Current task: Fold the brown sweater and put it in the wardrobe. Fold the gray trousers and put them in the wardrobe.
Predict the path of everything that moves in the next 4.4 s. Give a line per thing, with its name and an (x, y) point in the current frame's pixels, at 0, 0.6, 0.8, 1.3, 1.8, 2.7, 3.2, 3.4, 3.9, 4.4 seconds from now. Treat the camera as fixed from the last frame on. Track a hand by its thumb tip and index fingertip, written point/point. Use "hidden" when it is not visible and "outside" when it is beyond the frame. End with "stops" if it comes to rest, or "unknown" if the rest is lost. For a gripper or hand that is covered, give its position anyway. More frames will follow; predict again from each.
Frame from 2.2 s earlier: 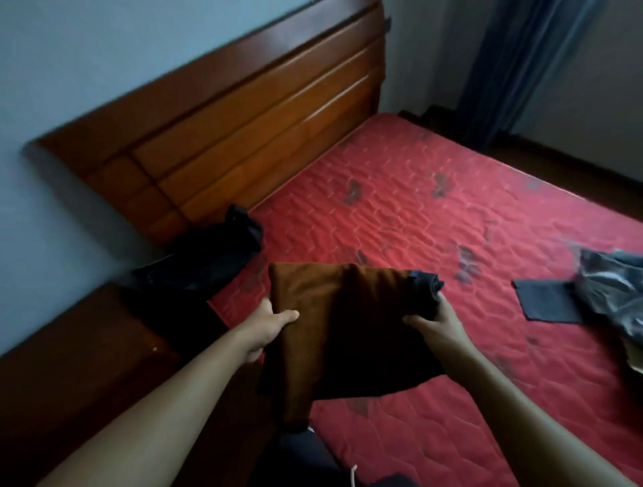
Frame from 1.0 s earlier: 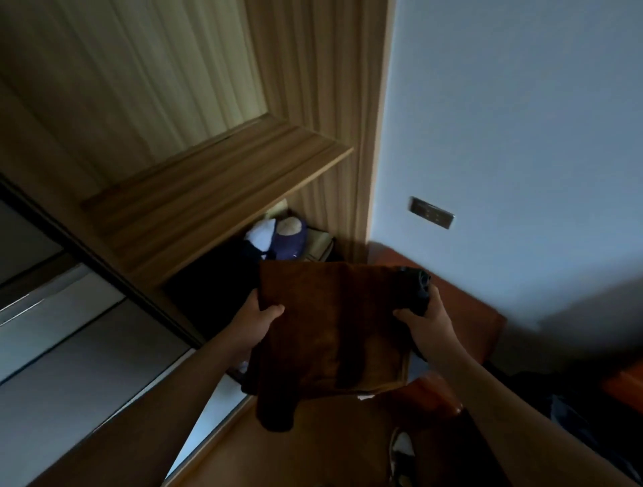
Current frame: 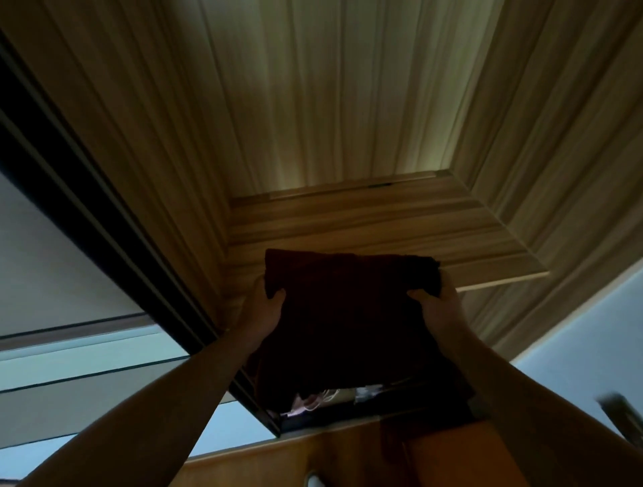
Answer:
brown sweater: (347, 321) (303, 261) (300, 262) (299, 258) (290, 260) (272, 253) (270, 245) (273, 249) (273, 249) hidden
left hand: (284, 284)/(272, 269) (243, 243)/(222, 228) (266, 269)/(250, 254) (284, 269)/(270, 269) (279, 273)/(266, 258) (269, 268)/(254, 251) (267, 287)/(254, 275) (263, 316)/(260, 307) outside unknown
right hand: (409, 288)/(422, 268) (344, 223)/(363, 209) (334, 260)/(342, 238) (336, 233)/(342, 216) (306, 253)/(313, 234) (280, 258)/(288, 235) (285, 276)/(280, 270) (279, 290)/(274, 286) outside/(197, 468) outside

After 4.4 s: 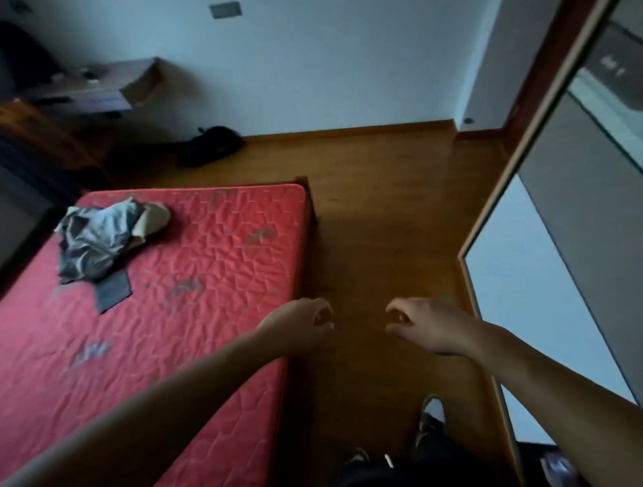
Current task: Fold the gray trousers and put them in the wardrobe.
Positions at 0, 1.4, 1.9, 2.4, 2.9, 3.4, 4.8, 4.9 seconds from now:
left hand: (333, 323)/(332, 311) (311, 118)/(309, 120) (292, 86)/(289, 91) (271, 58)/(268, 64) (224, 56)/(221, 62) (182, 67)/(180, 75) (83, 133)/(85, 141) (83, 140)/(86, 146)
right hand: (383, 325)/(382, 306) (331, 104)/(331, 107) (311, 71)/(309, 75) (287, 49)/(284, 54) (230, 46)/(228, 52) (182, 64)/(179, 70) (76, 137)/(77, 145) (71, 145)/(71, 154)

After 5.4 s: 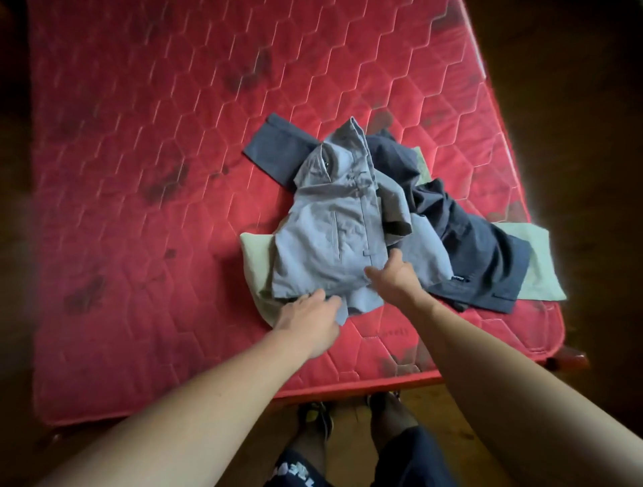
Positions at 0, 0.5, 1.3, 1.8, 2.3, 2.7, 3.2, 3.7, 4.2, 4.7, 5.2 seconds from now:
light gray trousers: (347, 226) (342, 228) outside outside outside hidden outside outside outside outside outside
left hand: (334, 319)/(332, 307) (305, 331)/(298, 284) unknown
right hand: (368, 270)/(387, 266) (329, 267)/(326, 274) (289, 275)/(225, 197) outside unknown

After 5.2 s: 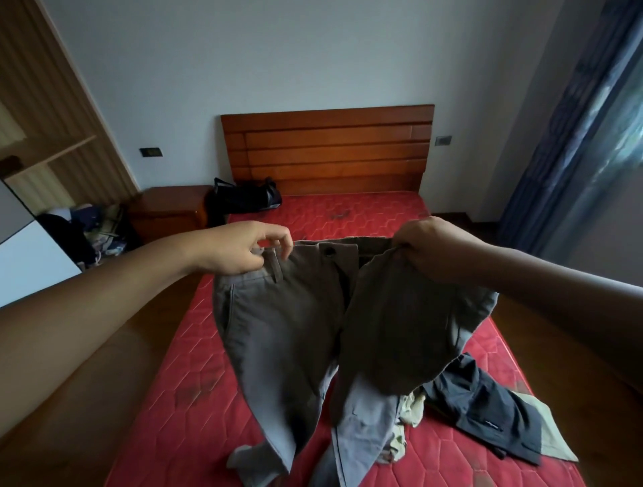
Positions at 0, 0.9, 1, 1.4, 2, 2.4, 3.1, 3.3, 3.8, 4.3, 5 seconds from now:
light gray trousers: (342, 346) (355, 360) (355, 361) (350, 369) (344, 371) (347, 368) (343, 357) (358, 363) (364, 363) (367, 362) (331, 233)
left hand: (261, 262)/(287, 263) (295, 271)/(331, 273) (300, 277)/(339, 277) (334, 274)/(363, 268) (373, 270)/(367, 269) (343, 286)/(364, 269) (314, 258)/(341, 242) (306, 269)/(320, 263) (303, 306)/(312, 287) (302, 301)/(302, 297) (257, 74)/(246, 68)
right hand: (405, 247)/(395, 256) (379, 267)/(392, 266) (381, 263)/(400, 271) (385, 250)/(380, 243) (371, 244)/(361, 247) (385, 244)/(381, 245) (391, 258)/(414, 260) (398, 256)/(418, 261) (401, 257)/(421, 262) (402, 264)/(429, 265) (400, 84)/(428, 85)

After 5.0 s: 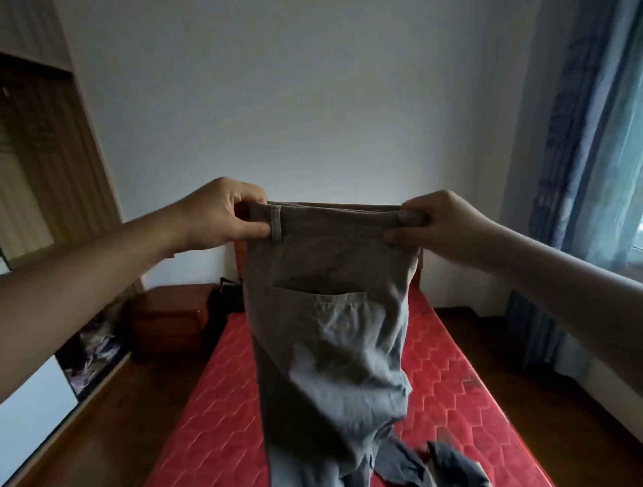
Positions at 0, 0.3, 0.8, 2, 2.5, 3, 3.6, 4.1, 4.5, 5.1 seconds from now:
light gray trousers: (332, 372) (331, 355) (310, 369) (325, 477) outside outside outside outside outside outside
left hand: (269, 232)/(260, 230) (263, 226)/(251, 208) (226, 242)/(242, 221) (351, 300)/(368, 277) (158, 358)/(184, 330) outside outside outside outside outside
right hand: (385, 239)/(408, 241) (381, 222)/(397, 195) (350, 215)/(354, 205) (404, 386)/(385, 404) (342, 393)/(318, 405) (208, 423)/(229, 434) (4, 418)/(21, 395) outside/(3, 375) (70, 442)/(70, 423) outside

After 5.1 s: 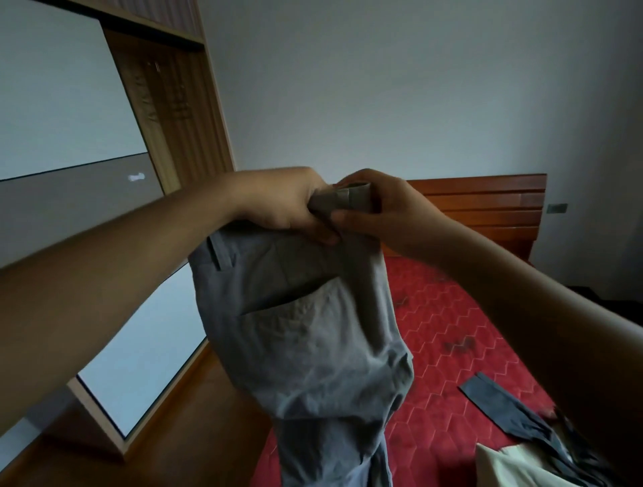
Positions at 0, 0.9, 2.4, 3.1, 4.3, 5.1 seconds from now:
light gray trousers: (316, 362) (396, 368) (379, 387) (381, 422) (384, 448) (384, 461)
left hand: (335, 242)/(337, 233) (301, 236)/(319, 220) (355, 320)/(358, 315) (354, 455)/(349, 441) outside outside
right hand: (334, 221)/(336, 197) (468, 232)/(455, 196) (409, 324)/(403, 321) (408, 465)/(415, 461) outside outside

